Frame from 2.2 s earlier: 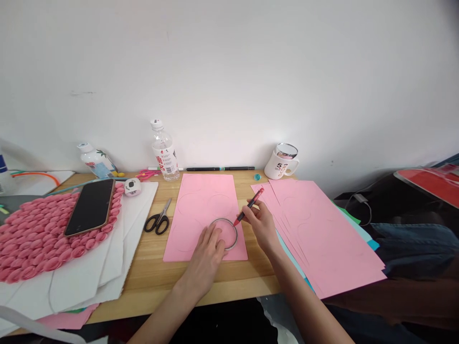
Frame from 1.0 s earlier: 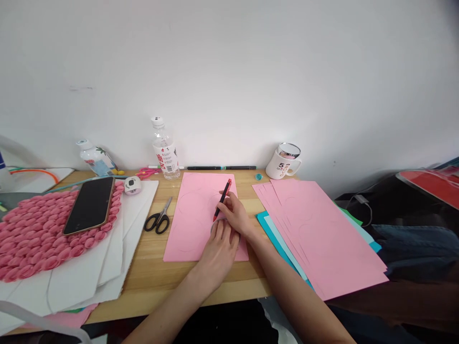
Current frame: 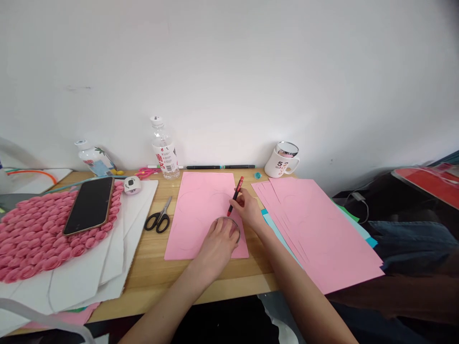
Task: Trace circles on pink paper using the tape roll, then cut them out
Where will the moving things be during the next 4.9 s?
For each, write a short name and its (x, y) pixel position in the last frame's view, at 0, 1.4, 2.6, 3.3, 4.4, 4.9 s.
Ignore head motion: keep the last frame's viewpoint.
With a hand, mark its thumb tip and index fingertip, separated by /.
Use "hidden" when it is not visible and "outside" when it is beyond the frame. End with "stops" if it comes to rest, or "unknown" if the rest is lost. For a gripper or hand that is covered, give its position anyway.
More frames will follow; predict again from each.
black and red pen: (236, 195) (270, 233) (261, 269) (233, 290) (286, 247) (204, 210)
right hand: (232, 200)/(233, 193) (256, 230)/(259, 234) (253, 264)/(246, 252) (229, 280)/(214, 264) (263, 242)/(261, 237) (205, 225)/(203, 222)

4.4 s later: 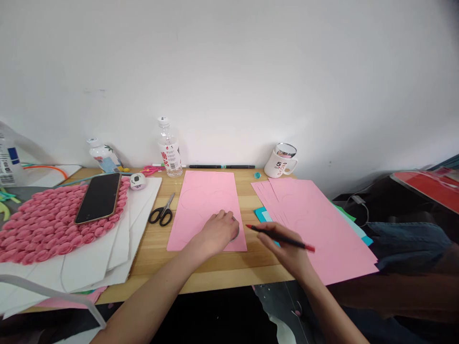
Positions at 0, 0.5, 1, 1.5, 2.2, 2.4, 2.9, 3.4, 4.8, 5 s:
black and red pen: (280, 238) (205, 204) (193, 218) (208, 194) (263, 226) (248, 268) (215, 265) (222, 271) (195, 215) (197, 205)
left hand: (228, 230)/(232, 233) (227, 234)/(239, 225) (226, 234)/(236, 227) (226, 237)/(232, 229) (229, 236)/(233, 229) (227, 238)/(233, 226) (226, 236)/(236, 225) (229, 241)/(236, 225) (225, 246)/(238, 230) (226, 247)/(237, 225)
right hand: (259, 233)/(257, 229) (206, 217)/(203, 215) (203, 230)/(206, 227) (211, 204)/(214, 201) (250, 230)/(252, 228) (234, 263)/(228, 260) (217, 254)/(205, 252) (226, 263)/(210, 260) (202, 226)/(202, 222) (203, 216)/(201, 211)

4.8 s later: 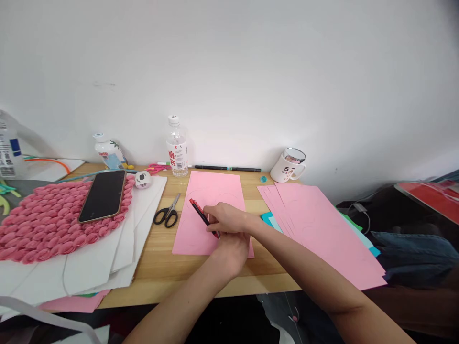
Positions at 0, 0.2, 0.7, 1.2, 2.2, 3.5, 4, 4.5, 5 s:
black and red pen: (203, 217) (206, 206) (277, 225) (263, 257) (262, 241) (388, 274) (263, 247) (269, 290) (267, 287)
thin white tape roll: hidden (231, 232) (235, 229) (211, 200) (192, 203) (193, 205) (191, 202) (190, 224) (184, 214)
pink sheet with traced circles: (214, 211) (214, 211) (214, 211) (214, 211) (220, 211) (329, 232) stops
thin stack of pink paper: hidden hidden hidden hidden hidden (224, 217) (222, 217) (222, 246) (219, 238)
left hand: (233, 251)/(246, 234) (235, 251)/(246, 230) (224, 241)/(237, 243) (206, 211)/(207, 213) (192, 212)/(193, 214) (194, 213)/(193, 215) (191, 209)/(190, 213) (187, 231)/(187, 234) (183, 219)/(182, 226)
right hand: (210, 229)/(210, 225) (211, 218)/(209, 213) (262, 214)/(260, 214) (250, 253)/(251, 245) (249, 233)/(256, 231) (383, 272)/(382, 266) (248, 257)/(255, 238) (249, 306)/(255, 276) (262, 296)/(256, 277)

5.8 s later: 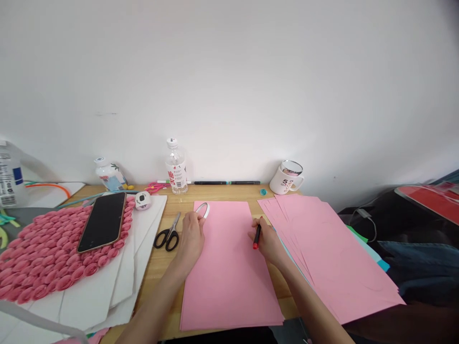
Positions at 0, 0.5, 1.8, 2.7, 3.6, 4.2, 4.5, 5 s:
black and red pen: (257, 235) (236, 209) (235, 199) (205, 186) (231, 193) (235, 200) (235, 199) (235, 212)
left hand: (200, 221)/(202, 225) (201, 221)/(210, 222) (208, 214)/(214, 207) (207, 216)/(212, 205) (214, 213)/(215, 209) (216, 212)/(215, 213) (209, 214)/(214, 213) (211, 214)/(214, 211)
right hand: (252, 234)/(253, 232) (231, 206)/(232, 206) (227, 193)/(223, 194) (203, 191)/(202, 186) (224, 197)/(228, 196) (228, 203)/(233, 202) (228, 202)/(233, 203) (228, 212)/(227, 212)

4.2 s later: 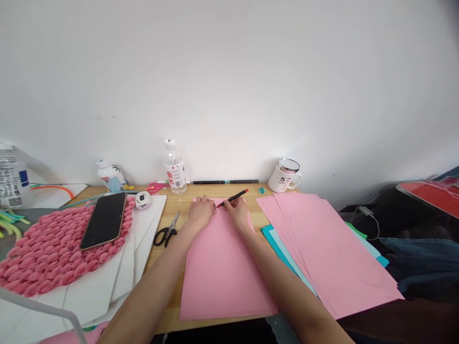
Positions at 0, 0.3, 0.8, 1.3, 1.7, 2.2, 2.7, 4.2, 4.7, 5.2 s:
black and red pen: (232, 198) (233, 197) (233, 210) (222, 226) (222, 233) (216, 230) (219, 231) (188, 195) (185, 202) (185, 193)
left hand: (213, 210)/(213, 212) (207, 212)/(212, 211) (209, 212)/(213, 209) (207, 213)/(212, 207) (206, 214)/(212, 207) (206, 215)/(213, 207) (207, 215)/(212, 205) (219, 207)/(216, 200) unknown
right hand: (226, 201)/(231, 201) (225, 201)/(231, 201) (226, 209)/(225, 209) (213, 225)/(210, 223) (216, 233)/(211, 231) (211, 229)/(204, 229) (215, 230)/(208, 229) (185, 204)/(188, 202) (187, 213)/(190, 209) (183, 201)/(187, 196)

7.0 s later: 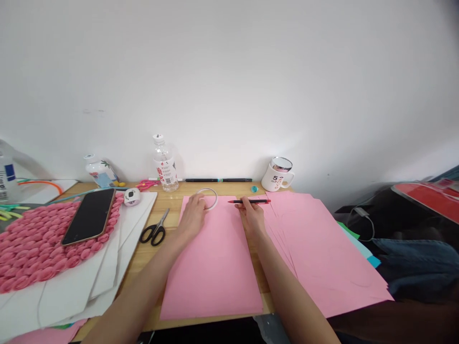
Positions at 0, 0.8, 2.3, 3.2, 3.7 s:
black and red pen: (250, 202) (251, 201) (227, 181) (250, 197) (253, 207)
thin white tape roll: (207, 200) (222, 207) (222, 206) (223, 206) hidden
left hand: (205, 210)/(207, 211) (221, 216)/(224, 216) (223, 212)/(231, 212) (229, 210)/(230, 212) unknown
right hand: (243, 197)/(241, 202) (247, 195)/(244, 201) (223, 186)/(225, 182) (242, 201)/(247, 199) (243, 208)/(242, 209)

